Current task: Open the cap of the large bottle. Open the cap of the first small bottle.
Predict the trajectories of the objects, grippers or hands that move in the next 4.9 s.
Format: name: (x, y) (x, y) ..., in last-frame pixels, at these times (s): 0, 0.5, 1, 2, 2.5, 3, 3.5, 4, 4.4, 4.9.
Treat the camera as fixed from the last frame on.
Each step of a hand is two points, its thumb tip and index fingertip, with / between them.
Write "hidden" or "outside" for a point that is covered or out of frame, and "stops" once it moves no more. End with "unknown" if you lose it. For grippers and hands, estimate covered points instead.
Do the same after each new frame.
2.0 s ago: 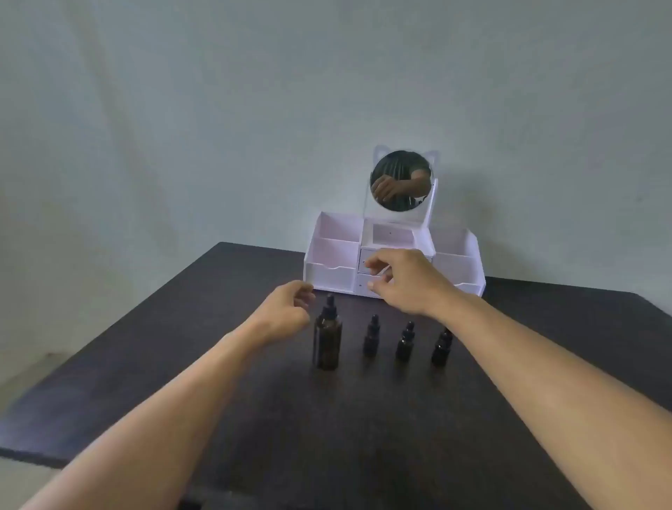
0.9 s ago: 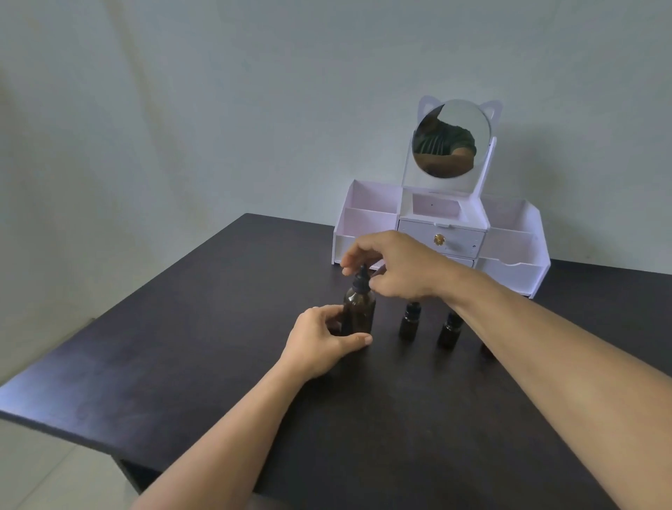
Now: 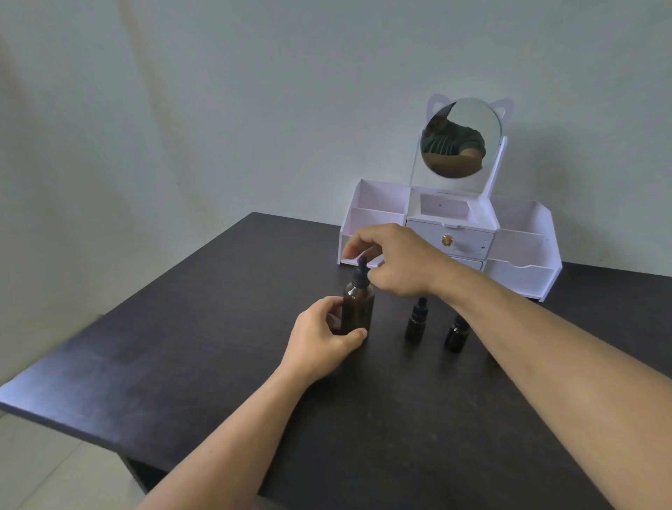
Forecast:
large dropper with black cap: (361, 276) (359, 275) (359, 262) (359, 272) stops
small dark glass bottle: (416, 329) (416, 329) (416, 329) (416, 329) (401, 350) (399, 354) (398, 355) (398, 354) (397, 352) (377, 356)
small dropper with black cap: (420, 310) (420, 310) (420, 310) (421, 308) (406, 329) (405, 332) (404, 338) (405, 333) (417, 299) (386, 325)
left hand: (364, 329)/(351, 302) (360, 325)/(348, 300) (361, 325)/(347, 299) (406, 354)/(398, 350) (415, 351)/(391, 328) (412, 355)/(395, 348) (411, 359)/(399, 351) (411, 359)/(399, 349) (410, 360)/(396, 348) (390, 364)/(371, 364)
right hand: (370, 273)/(345, 260) (365, 269)/(347, 264) (365, 264)/(341, 242) (424, 307)/(409, 293) (406, 329)/(396, 317) (392, 336)/(396, 336) (391, 326)/(401, 331) (404, 324)/(396, 326) (422, 288)/(410, 293) (394, 327)/(392, 323)

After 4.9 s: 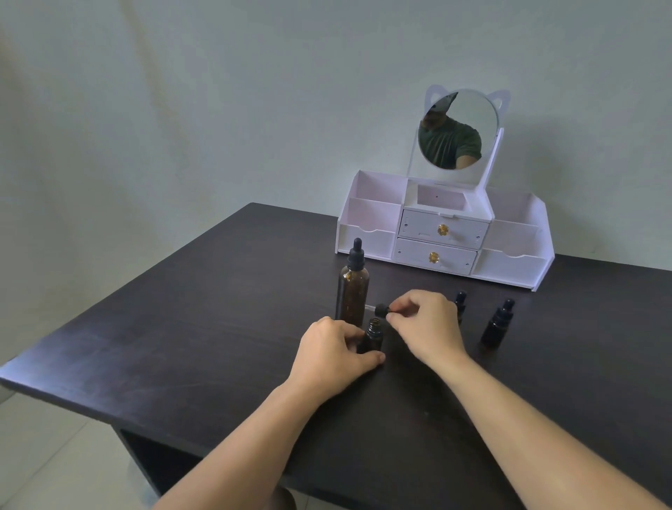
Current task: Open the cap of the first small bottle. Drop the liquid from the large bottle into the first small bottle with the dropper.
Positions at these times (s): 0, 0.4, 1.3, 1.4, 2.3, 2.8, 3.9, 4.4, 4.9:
large dropper with black cap: (356, 257) (356, 257) (358, 255) (359, 249) (387, 255) (382, 267) (356, 258) (357, 260) (382, 197)
left hand: (385, 347)/(367, 347) (389, 346)/(369, 328) (384, 338)/(369, 324) (384, 338)/(367, 319) (384, 334)/(365, 315) (383, 335)/(362, 312) (383, 338)/(370, 330) (383, 339)/(368, 326) (383, 340)/(365, 336)
right hand: (390, 312)/(388, 308) (388, 317)/(387, 309) (354, 235)/(350, 239) (355, 230)/(351, 235) (384, 233)/(379, 240) (377, 245)/(372, 250) (351, 234)/(344, 245) (353, 238)/(343, 246) (384, 174)/(376, 179)

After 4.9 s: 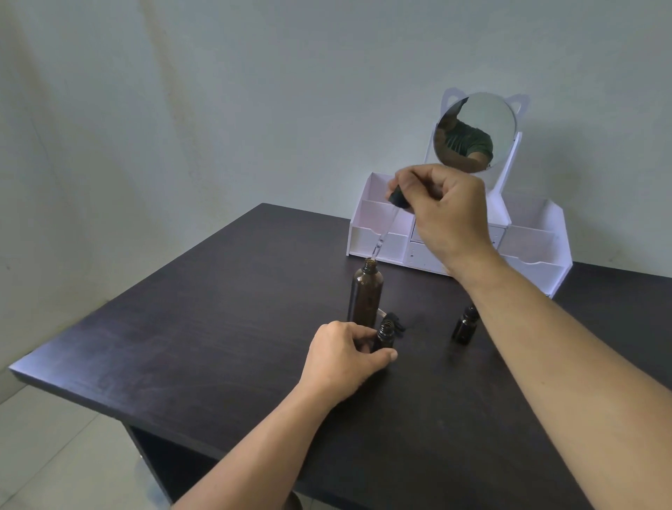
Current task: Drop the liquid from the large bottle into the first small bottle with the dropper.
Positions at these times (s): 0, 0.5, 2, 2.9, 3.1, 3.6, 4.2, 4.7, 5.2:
large dropper with black cap: (399, 200) (408, 256) (386, 209) (371, 263) (371, 264) (381, 232) (409, 247) (406, 264) (405, 268)
right hand: (402, 177)/(394, 182) (407, 234)/(399, 243) (387, 187)/(382, 192) (372, 240)/(360, 250) (373, 243)/(361, 255) (383, 211)/(376, 216) (410, 222)/(404, 227) (406, 242)/(398, 247) (406, 245)/(397, 250)

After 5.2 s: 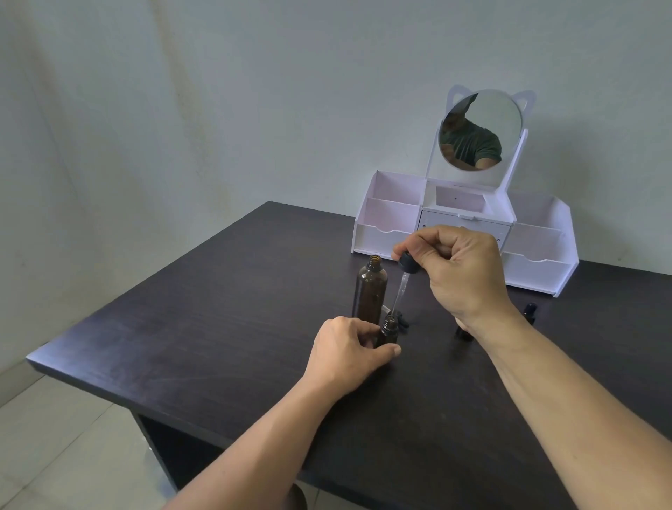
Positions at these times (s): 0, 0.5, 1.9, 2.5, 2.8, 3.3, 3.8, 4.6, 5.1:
large dropper with black cap: (408, 264) (410, 251) (375, 257) (404, 196) (412, 232) (410, 260) (408, 265) (396, 202) (374, 261)
left hand: (400, 338)/(385, 327) (400, 339)/(383, 322) (401, 340)/(387, 334) (400, 341)/(381, 340) (399, 342)/(384, 339) (401, 342)/(386, 335) (401, 342)/(388, 335) (399, 342)/(385, 339) (401, 342)/(382, 341)
right hand: (410, 241)/(400, 245) (408, 229)/(402, 234) (372, 235)/(369, 243) (403, 169)/(404, 174) (406, 205)/(408, 213) (403, 234)/(404, 244) (401, 241)/(401, 247) (394, 177)/(395, 183) (366, 238)/(366, 243)

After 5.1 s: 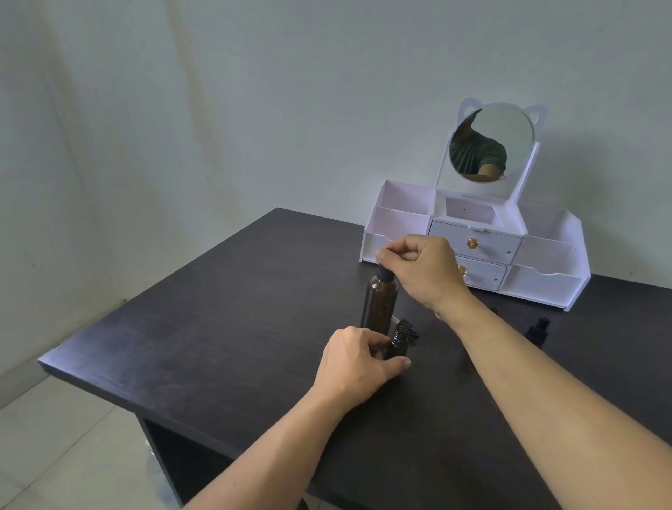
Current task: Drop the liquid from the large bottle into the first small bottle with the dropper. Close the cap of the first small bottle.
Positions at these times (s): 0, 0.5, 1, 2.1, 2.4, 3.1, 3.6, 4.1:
small dropper with black cap: (408, 331) (405, 327) (436, 301) (403, 329) stops
right hand: (378, 249)/(378, 254) (407, 325)/(407, 314) (447, 295)/(431, 291) (392, 318)/(397, 319) (379, 318)/(411, 319) (398, 332)/(389, 319) (392, 332)/(396, 325) (427, 355)/(420, 333)

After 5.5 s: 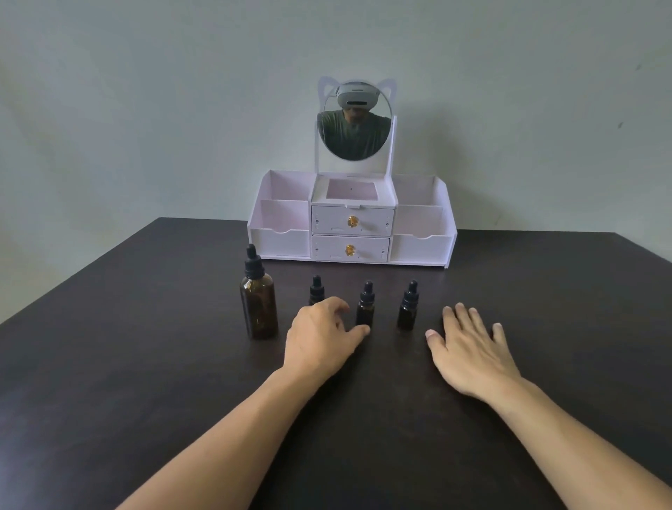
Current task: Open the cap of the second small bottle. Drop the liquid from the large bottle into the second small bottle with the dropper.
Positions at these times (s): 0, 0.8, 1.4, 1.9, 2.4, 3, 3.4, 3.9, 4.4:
small dark glass bottle: (364, 315) (324, 335) (280, 350) stops
small dropper with black cap: (366, 295) (322, 319) (272, 329) (270, 333) (272, 333) (292, 297) (352, 314) (339, 319) (338, 320)
left hand: (367, 321)/(348, 304) (340, 336)/(326, 335) (298, 353)/(282, 361) (297, 354)/(279, 367) (299, 353)/(281, 363) (298, 351)/(285, 357) (299, 352)/(282, 357) (298, 354)/(284, 349) (299, 356)/(279, 358)
right hand: (432, 327)/(448, 304) (405, 336)/(405, 331) (260, 333)/(273, 329) (281, 332)/(262, 313) (294, 319)/(262, 332) (304, 286)/(285, 288) (366, 317)/(358, 315) (344, 324)/(346, 320) (344, 326)/(341, 315)

